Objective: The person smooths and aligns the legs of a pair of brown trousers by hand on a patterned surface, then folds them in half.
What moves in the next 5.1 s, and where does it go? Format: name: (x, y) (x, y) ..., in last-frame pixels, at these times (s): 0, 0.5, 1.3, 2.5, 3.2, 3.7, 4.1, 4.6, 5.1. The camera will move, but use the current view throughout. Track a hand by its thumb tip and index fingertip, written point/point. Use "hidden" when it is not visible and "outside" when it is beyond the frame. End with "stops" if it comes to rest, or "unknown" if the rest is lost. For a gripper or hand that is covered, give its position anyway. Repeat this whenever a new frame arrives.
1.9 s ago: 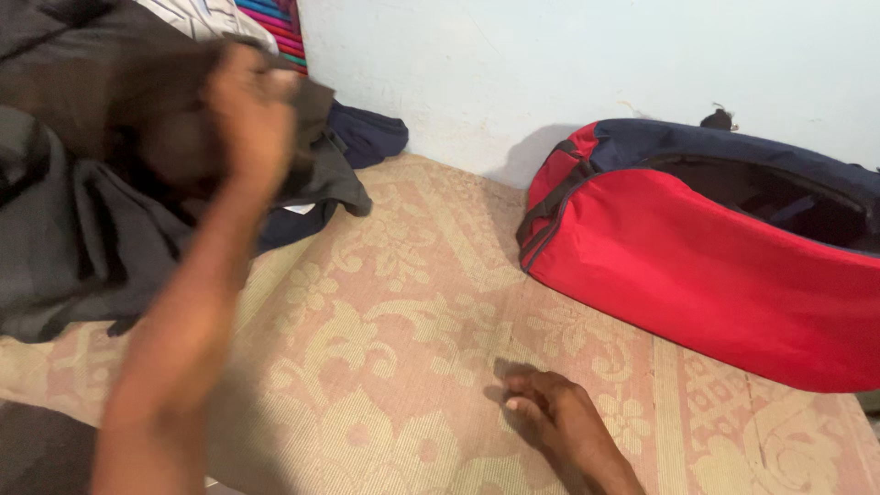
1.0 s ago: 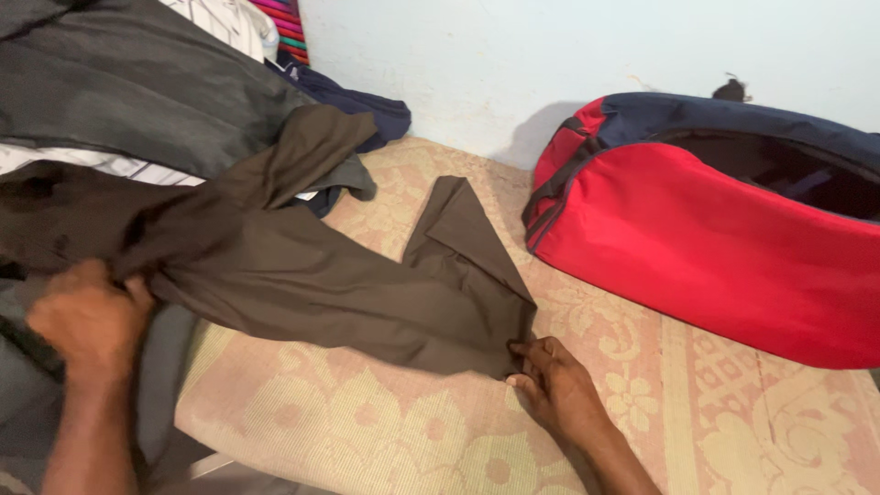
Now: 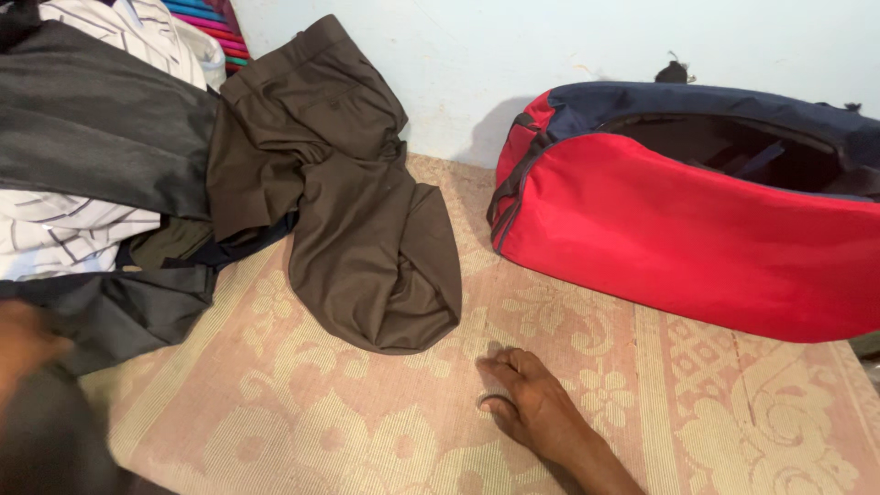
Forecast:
brown trousers: (330, 193) (330, 193) (443, 269) (452, 287) (458, 326) (460, 325) (472, 343) (461, 351) (463, 346)
dark grey-green garment: (76, 344) (72, 281) (62, 87) stops
left hand: (175, 356)/(125, 287) (218, 172)/(191, 84) (564, 351)/(586, 329) (304, 255)/(295, 247) (311, 198)/(315, 164) (316, 103)/(322, 93) (351, 256)/(356, 243) (377, 287)/(363, 270) (317, 317)/(293, 264)
right hand: (485, 410)/(483, 362) (501, 408)/(494, 371) (568, 343)/(593, 320) (559, 365)/(567, 330) (575, 360)/(584, 343) (572, 364)/(582, 342) (592, 346)/(614, 318) (582, 358)/(612, 313) (635, 346)/(635, 325)

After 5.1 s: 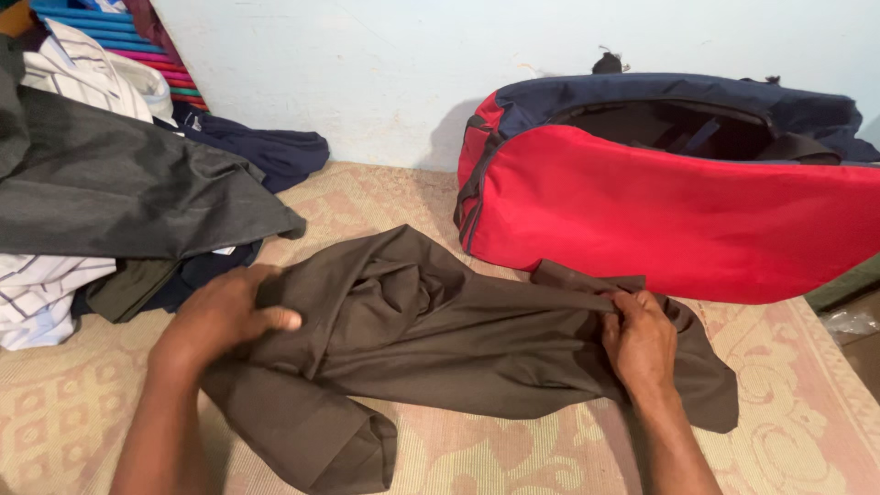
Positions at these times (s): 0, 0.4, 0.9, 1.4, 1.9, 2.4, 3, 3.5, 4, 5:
brown trousers: (447, 337) (447, 335) (456, 336) (470, 338) (519, 331) (496, 340) (463, 320) (466, 321) (445, 332) (433, 357)
left hand: (296, 324)/(268, 275) (281, 364)/(276, 333) (253, 367)/(236, 357) (436, 209)/(437, 219) (352, 289)/(340, 245) (336, 308)/(327, 265) (268, 273)/(267, 226) (276, 241)/(273, 246) (278, 273)/(251, 269) (317, 244)/(312, 223)
right hand: (608, 316)/(606, 296) (560, 334)/(577, 306) (560, 339)/(574, 309) (528, 350)/(550, 290) (763, 295)/(839, 292) (607, 347)/(613, 305) (652, 339)/(643, 302) (624, 351)/(626, 350) (620, 343)/(652, 325) (692, 288)/(712, 288)

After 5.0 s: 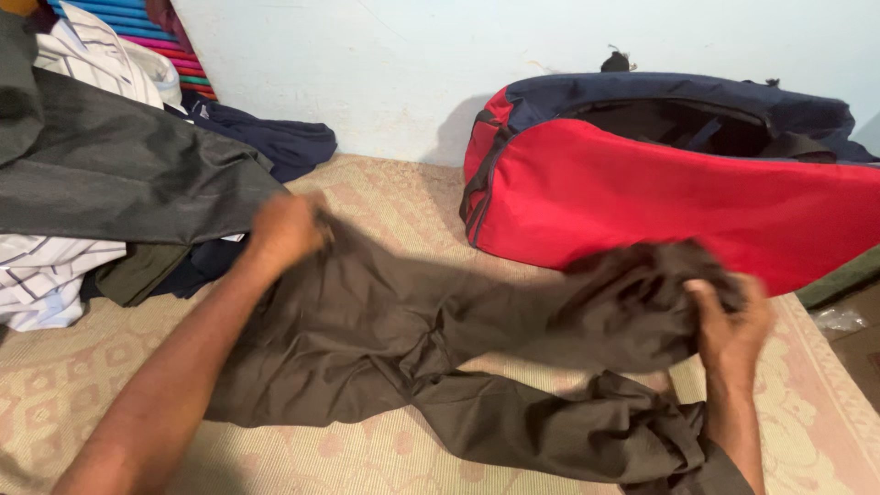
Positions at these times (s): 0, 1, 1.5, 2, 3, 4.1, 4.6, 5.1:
brown trousers: (440, 344) (448, 287) (475, 272) (463, 263) (466, 301) (457, 317) (459, 324) (469, 336)
left hand: (326, 232)/(321, 211) (285, 301)/(276, 263) (281, 264)/(264, 263) (259, 248)/(252, 224) (282, 267)/(257, 245) (271, 291)/(248, 247) (287, 288)/(265, 274) (300, 273)/(286, 269)
right hand: (691, 280)/(709, 280) (662, 433)/(673, 421) (547, 380)/(551, 342) (503, 303)/(505, 282) (525, 332)/(525, 316) (556, 280)/(583, 285) (458, 346)/(451, 323) (455, 312)/(469, 290)

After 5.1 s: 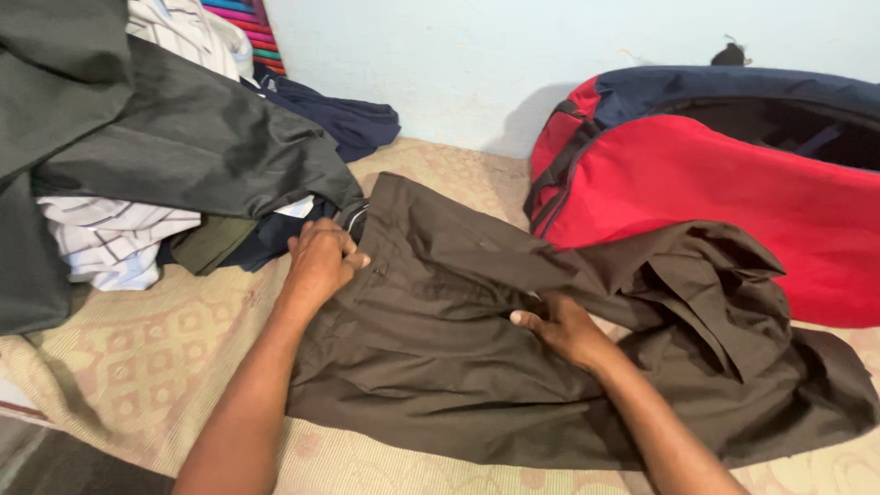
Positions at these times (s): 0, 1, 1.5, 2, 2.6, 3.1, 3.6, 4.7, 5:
left hand: (365, 262)/(351, 257) (376, 255)/(381, 227) (369, 251)/(371, 232) (366, 270)/(356, 236) (364, 247)/(368, 241) (375, 243)/(364, 218) (367, 255)/(355, 225) (329, 255)/(320, 236) (337, 248)/(332, 247)
right hand: (517, 317)/(530, 295) (521, 303)/(545, 274) (387, 315)/(382, 280) (367, 328)/(366, 278) (364, 331)/(366, 282) (380, 297)/(392, 268) (391, 267)/(397, 261) (519, 310)/(529, 301) (616, 358)/(623, 335)

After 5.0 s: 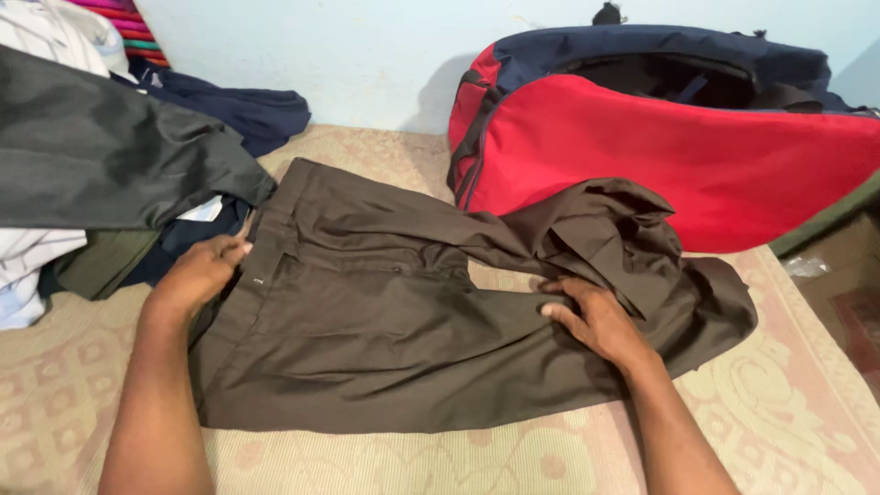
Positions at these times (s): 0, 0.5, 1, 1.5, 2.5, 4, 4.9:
brown trousers: (461, 313) (475, 300) (474, 304) (471, 294) (464, 301) (427, 307) (426, 327)
left hand: (250, 247)/(247, 246) (202, 242)/(204, 234) (436, 266)/(463, 265) (441, 222)/(430, 207) (163, 312)/(133, 313) (322, 132)/(270, 89) (441, 247)/(451, 218)
right hand: (543, 310)/(548, 288) (558, 306)/(572, 278) (498, 411)/(505, 389) (511, 432)/(523, 408) (510, 448)/(511, 431) (693, 262)/(703, 267) (781, 281)/(790, 273)

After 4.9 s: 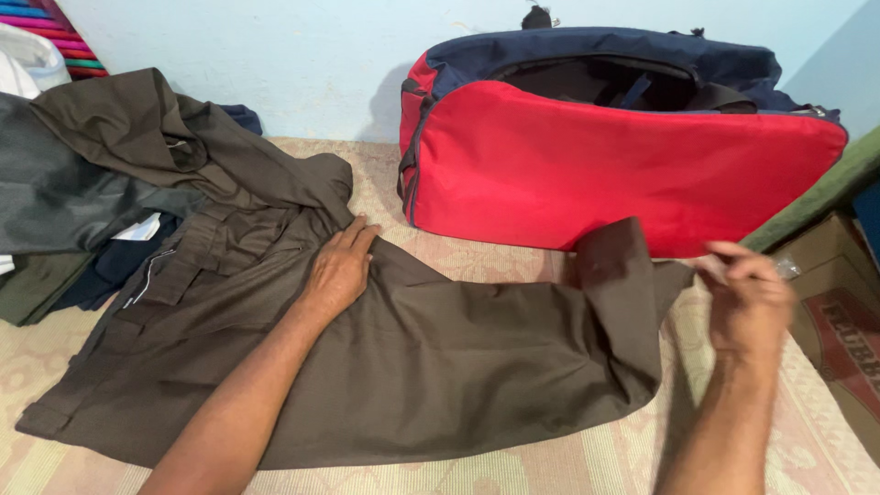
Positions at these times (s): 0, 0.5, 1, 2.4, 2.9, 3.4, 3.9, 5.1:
brown trousers: (351, 337) (351, 334) (365, 336) (374, 303) (391, 310) (397, 308) (383, 306) (353, 317)
left hand: (367, 255)/(374, 226) (363, 259)/(372, 237) (360, 253)/(367, 233) (168, 266)/(147, 254) (201, 291)/(172, 258) (141, 287)/(148, 281) (164, 301)/(140, 270) (44, 382)/(47, 358)
right hand: (707, 273)/(714, 264) (606, 268)/(613, 273) (859, 271)/(857, 258) (513, 408)/(500, 365) (580, 390)/(570, 374) (575, 386)/(563, 370) (570, 415)/(559, 394) (507, 452)/(499, 434)

